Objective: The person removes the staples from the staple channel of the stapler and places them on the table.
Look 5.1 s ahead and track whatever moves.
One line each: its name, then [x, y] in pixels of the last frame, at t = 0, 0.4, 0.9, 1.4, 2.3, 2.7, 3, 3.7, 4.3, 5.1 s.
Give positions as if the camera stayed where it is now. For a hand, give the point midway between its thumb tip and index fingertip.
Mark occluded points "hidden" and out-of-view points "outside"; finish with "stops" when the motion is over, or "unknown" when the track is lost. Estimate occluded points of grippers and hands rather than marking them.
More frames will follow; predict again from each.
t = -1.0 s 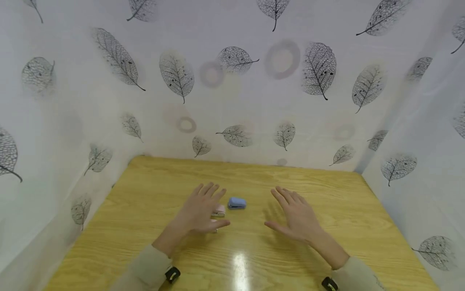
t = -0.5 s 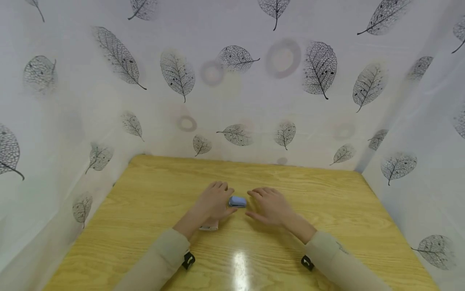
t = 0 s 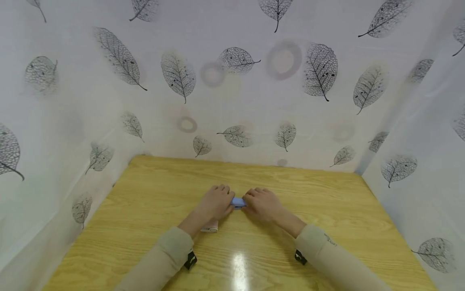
blue mini stapler: [238, 203] [251, 209] [272, 215] [285, 216] [282, 216] [282, 215] [287, 213] [293, 211] stops
left hand: [233, 203] [246, 210] [266, 216] [278, 218] [276, 222] [275, 223] [277, 224] [282, 223] stops
right hand: [244, 205] [257, 210] [277, 215] [289, 216] [281, 217] [285, 213] [293, 210] [301, 206] [302, 206] [289, 217]

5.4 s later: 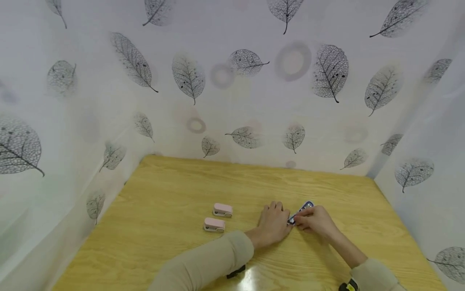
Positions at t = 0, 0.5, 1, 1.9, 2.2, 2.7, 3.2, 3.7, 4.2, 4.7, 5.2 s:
pink mini stapler: [223, 210] [223, 210] [223, 210] [223, 210] [223, 210] [222, 210] [225, 210] [238, 215] [252, 218] [263, 217] [264, 218]
small strip of silver staples: hidden [305, 217] [305, 236] stops
left hand: [289, 223] [289, 224] [289, 225] [254, 210] [229, 207] [213, 206] [219, 209] [233, 216] [246, 220] [260, 217] [258, 223]
right hand: [295, 220] [309, 218] [309, 236] [290, 220] [264, 214] [229, 212] [232, 212] [246, 216] [258, 218] [269, 215] [268, 216]

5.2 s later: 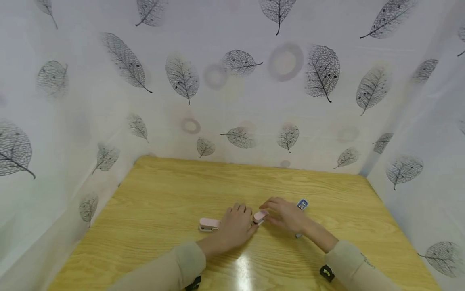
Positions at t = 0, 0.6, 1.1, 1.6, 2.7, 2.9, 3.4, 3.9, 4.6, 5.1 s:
pink mini stapler: [259, 217] [258, 217] [259, 217] [262, 215] [266, 210] stops
right hand: [263, 215] [258, 219] [261, 214] [266, 210] [274, 203] [277, 201] [277, 208] [266, 213] [260, 216] [260, 217]

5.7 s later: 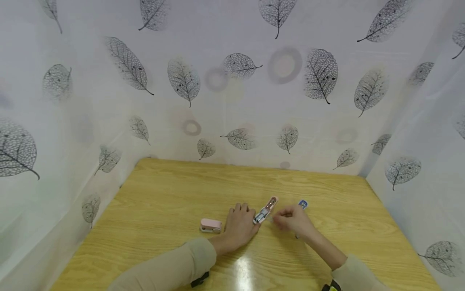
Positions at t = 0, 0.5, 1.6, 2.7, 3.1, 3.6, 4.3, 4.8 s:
pink mini stapler: [211, 226] [211, 226] hidden [210, 225] [210, 225] [219, 222] [222, 217] [222, 217]
left hand: [256, 224] [256, 225] [241, 219] [203, 226] [205, 229] [212, 228] [217, 223] [218, 223]
right hand: [273, 219] [269, 233] [263, 227] [214, 226] [214, 226] [223, 222] [226, 214] [220, 217]

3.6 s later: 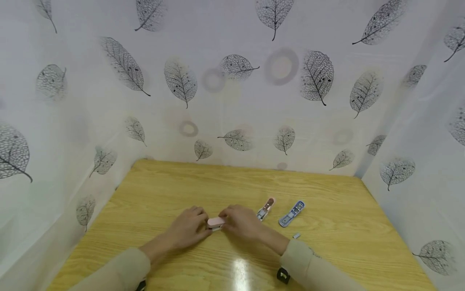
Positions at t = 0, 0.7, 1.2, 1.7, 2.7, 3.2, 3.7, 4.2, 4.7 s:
pink mini stapler: [216, 223] [220, 218] [219, 218] [219, 218] [219, 218] [219, 217] [221, 216] [225, 213] [226, 213]
right hand: [220, 223] [223, 215] [217, 218] [216, 219] [216, 218] [219, 216] [225, 211] [231, 207] [232, 206]

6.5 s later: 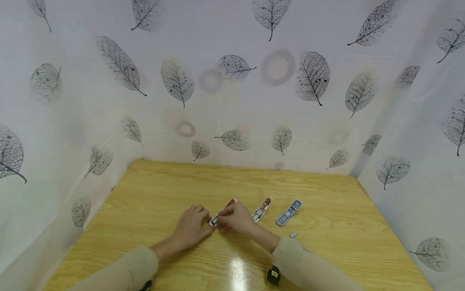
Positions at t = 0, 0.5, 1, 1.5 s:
right hand: [216, 220] [216, 219] [215, 220] [225, 225]

